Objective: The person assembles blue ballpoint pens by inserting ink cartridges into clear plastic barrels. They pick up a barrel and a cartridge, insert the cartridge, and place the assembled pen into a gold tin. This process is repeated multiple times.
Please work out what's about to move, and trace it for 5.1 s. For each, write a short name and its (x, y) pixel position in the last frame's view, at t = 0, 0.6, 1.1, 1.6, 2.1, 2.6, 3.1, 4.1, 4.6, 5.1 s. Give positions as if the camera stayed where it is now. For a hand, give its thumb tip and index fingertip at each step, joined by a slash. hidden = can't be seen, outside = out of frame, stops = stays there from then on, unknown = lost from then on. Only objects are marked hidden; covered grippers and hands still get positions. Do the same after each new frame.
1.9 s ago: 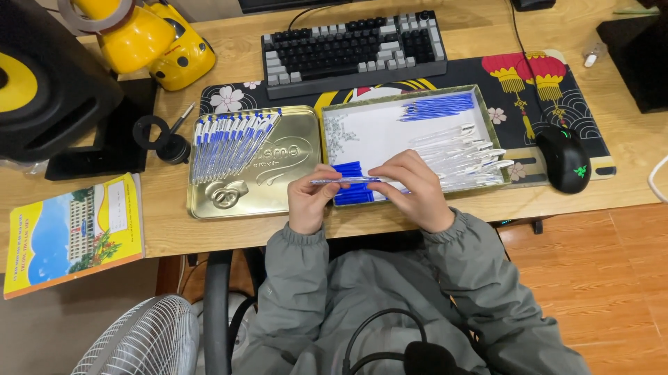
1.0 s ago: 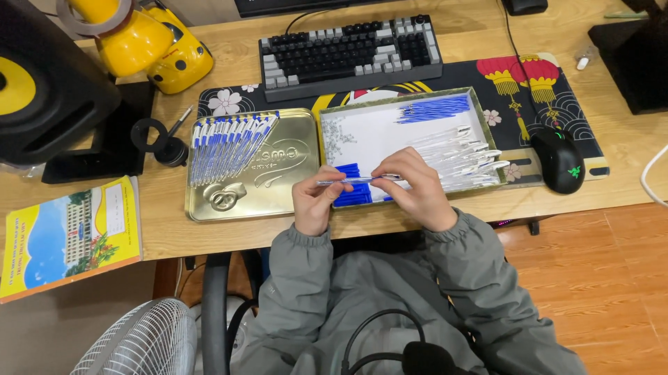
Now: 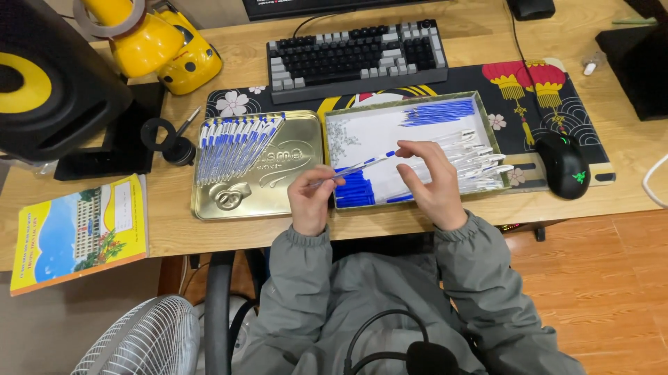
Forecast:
blue ballpoint pen: (357, 168) (336, 154) (329, 149) (299, 149) (274, 137) (271, 138) (271, 138) hidden hidden hidden
clear pen barrel with white clip: hidden hidden hidden hidden hidden hidden hidden (332, 141) (292, 122) (328, 123)
left hand: (334, 180)/(333, 174) (332, 176)/(332, 163) (327, 176)/(327, 164) (293, 162)/(291, 161) (274, 157)/(267, 153) (320, 137)/(320, 137) (347, 156)/(347, 154) (321, 146)/(325, 136) (309, 146)/(308, 125) (343, 152)/(337, 138)
right hand: (397, 164)/(397, 144) (420, 166)/(416, 182) (474, 158)/(480, 197) (470, 163)/(470, 177) (497, 148)/(498, 164) (469, 140)/(473, 141) (458, 146)/(454, 135) (353, 148)/(350, 141) (364, 142)/(357, 135) (345, 150)/(347, 133)

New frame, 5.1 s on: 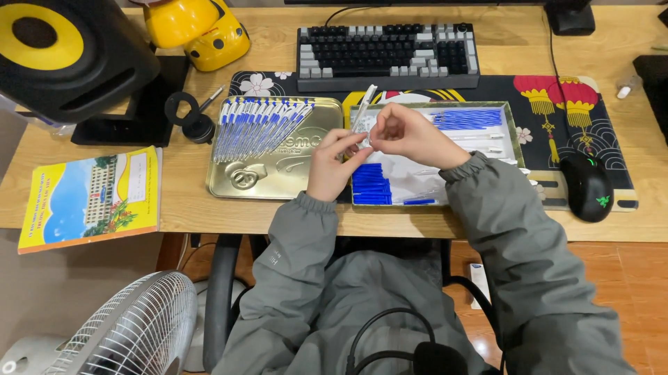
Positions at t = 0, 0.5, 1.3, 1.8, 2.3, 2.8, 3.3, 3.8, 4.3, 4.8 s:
clear pen barrel with white clip: (358, 117) (357, 116) (350, 110) (348, 114) (355, 115) (355, 117) (356, 116) (363, 128) (379, 149) (382, 149)
left hand: (369, 148)/(365, 133) (362, 143)/(361, 137) (366, 146)/(361, 130) (351, 138)/(357, 126) (346, 137)/(345, 115) (346, 137)/(347, 117) (345, 138)/(347, 117) (351, 144)/(357, 131) (369, 156)/(373, 144) (371, 159)/(375, 148)
right hand: (372, 146)/(377, 130) (368, 141)/(366, 134) (368, 131)/(365, 141) (387, 142)/(382, 138) (378, 138)/(374, 135) (373, 173)/(370, 174) (366, 198)/(368, 195) (394, 154)/(389, 143) (416, 141)/(414, 136) (410, 139)/(400, 128)

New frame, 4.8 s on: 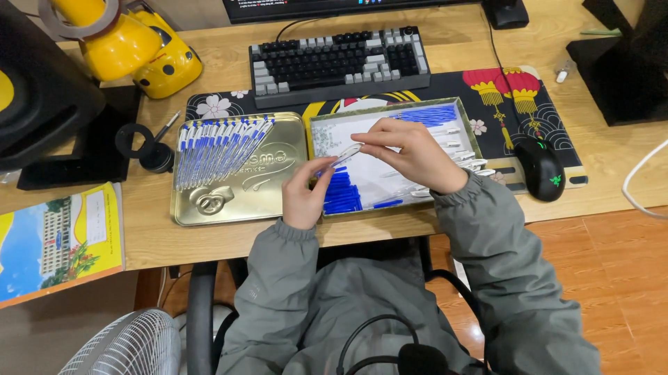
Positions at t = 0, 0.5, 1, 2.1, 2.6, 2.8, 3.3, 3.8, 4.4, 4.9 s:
clear pen barrel with white clip: (339, 159) (335, 157) (331, 155) (326, 158) (327, 160) (325, 161) (322, 161) (323, 163) stops
thin blue ink cartridge: hidden hidden (404, 118) (389, 120) (374, 128) (362, 135) hidden hidden hidden hidden
blue pen plunger: hidden hidden hidden hidden hidden hidden (334, 172) (337, 168) (337, 165) (364, 149)
left hand: (332, 170)/(334, 158) (332, 171)/(331, 158) (330, 169)/(329, 156) (326, 165)/(320, 161) (326, 167)/(319, 162) (325, 166)/(319, 162) (326, 166)/(318, 161) (326, 168)/(320, 162) stops
right hand: (363, 147)/(352, 137) (412, 125)/(412, 117) (410, 115)/(410, 110) (371, 135)/(369, 131) (357, 142)/(354, 139) (350, 147)/(346, 142) (347, 174)/(342, 169) (344, 168)/(347, 166) (339, 169)/(336, 162) (365, 150)/(361, 143)

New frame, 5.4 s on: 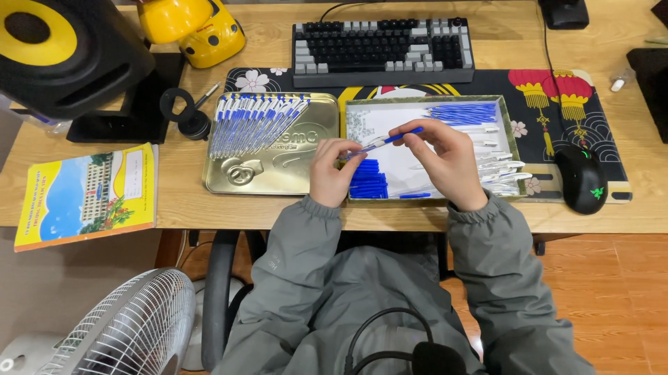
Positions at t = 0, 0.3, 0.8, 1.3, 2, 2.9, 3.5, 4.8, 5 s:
clear pen barrel with white clip: (362, 149) (363, 150) (367, 151) (369, 156) (370, 149) (368, 144) (355, 138) (420, 196) (375, 177)
black computer mouse: (581, 179) (581, 179) (581, 179) (581, 179) (581, 179) (590, 176) (599, 172) (613, 175) (602, 159)
left hand: (365, 154)/(360, 148) (364, 154)/(359, 149) (365, 155)/(361, 149) (369, 156)/(372, 155) (360, 154)/(368, 144) (358, 152)/(362, 138) (358, 151)/(348, 131) (397, 201)/(414, 191) (359, 183)/(366, 172)
right hand: (407, 134)/(400, 128) (407, 136)/(401, 130) (400, 145)/(393, 137) (380, 152)/(405, 102) (483, 140)/(471, 172) (575, 172)/(595, 158) (587, 166)/(608, 153) (490, 180)/(482, 145) (585, 140)/(589, 132)

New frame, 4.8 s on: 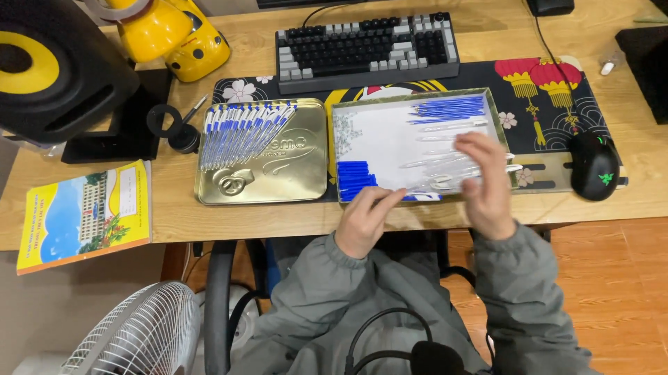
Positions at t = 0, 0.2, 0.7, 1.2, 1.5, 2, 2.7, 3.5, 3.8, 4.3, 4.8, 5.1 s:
clear pen barrel with white clip: (405, 197) (358, 180) (349, 175) (401, 217) (382, 220) (370, 226) (351, 188) (279, 126) (278, 125) (278, 125) hidden hidden
black computer mouse: (594, 165) (589, 147) (594, 158) (591, 165) stops
clear pen barrel with white clip: hidden hidden hidden hidden hidden hidden hidden (452, 126) (452, 126) (442, 133) (413, 135) (319, 144)
left hand: (384, 203)/(400, 191) (346, 187)/(352, 175) (336, 181)/(340, 171) (404, 207)/(406, 196) (406, 217)/(411, 194) (416, 227)/(414, 216) (364, 192)/(362, 166) (290, 134)/(286, 132) (292, 126)/(289, 147) (320, 145)/(311, 170) (323, 142)/(323, 168) (308, 132)/(334, 135)
right hand: (473, 177)/(464, 141) (572, 128)/(575, 120) (576, 147)/(589, 142) (472, 198)/(459, 165) (403, 224)/(400, 170) (413, 243)/(412, 176) (462, 221)/(469, 164) (438, 191)/(448, 161) (471, 182)/(464, 208) (439, 140)/(442, 136) (413, 140)/(407, 129) (347, 162)/(335, 148)

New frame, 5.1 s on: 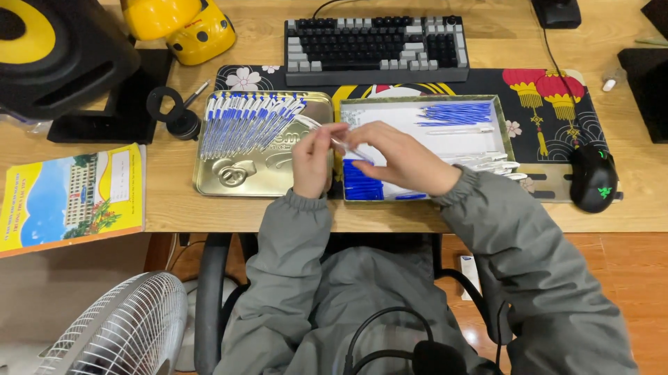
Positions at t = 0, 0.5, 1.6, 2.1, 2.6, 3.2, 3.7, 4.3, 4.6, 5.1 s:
clear pen barrel with white clip: (334, 139) (308, 133) (351, 145) (355, 143) (363, 137) stops
thin blue ink cartridge: hidden hidden hidden hidden hidden (442, 126) (442, 123) (443, 120) (445, 101) (383, 121)
left hand: (321, 125)/(345, 130) (307, 125)/(326, 135) (360, 149)/(359, 135) (359, 149)/(357, 133) (355, 148)/(356, 136) stops
right hand: (358, 159)/(348, 144) (373, 119)/(365, 123) (376, 133)/(375, 122) (371, 139)/(371, 129) (385, 132)/(381, 104) (466, 127)/(470, 126) (464, 117)/(465, 111) (447, 114)/(444, 108) (472, 86)/(472, 77) (397, 120)/(397, 106)

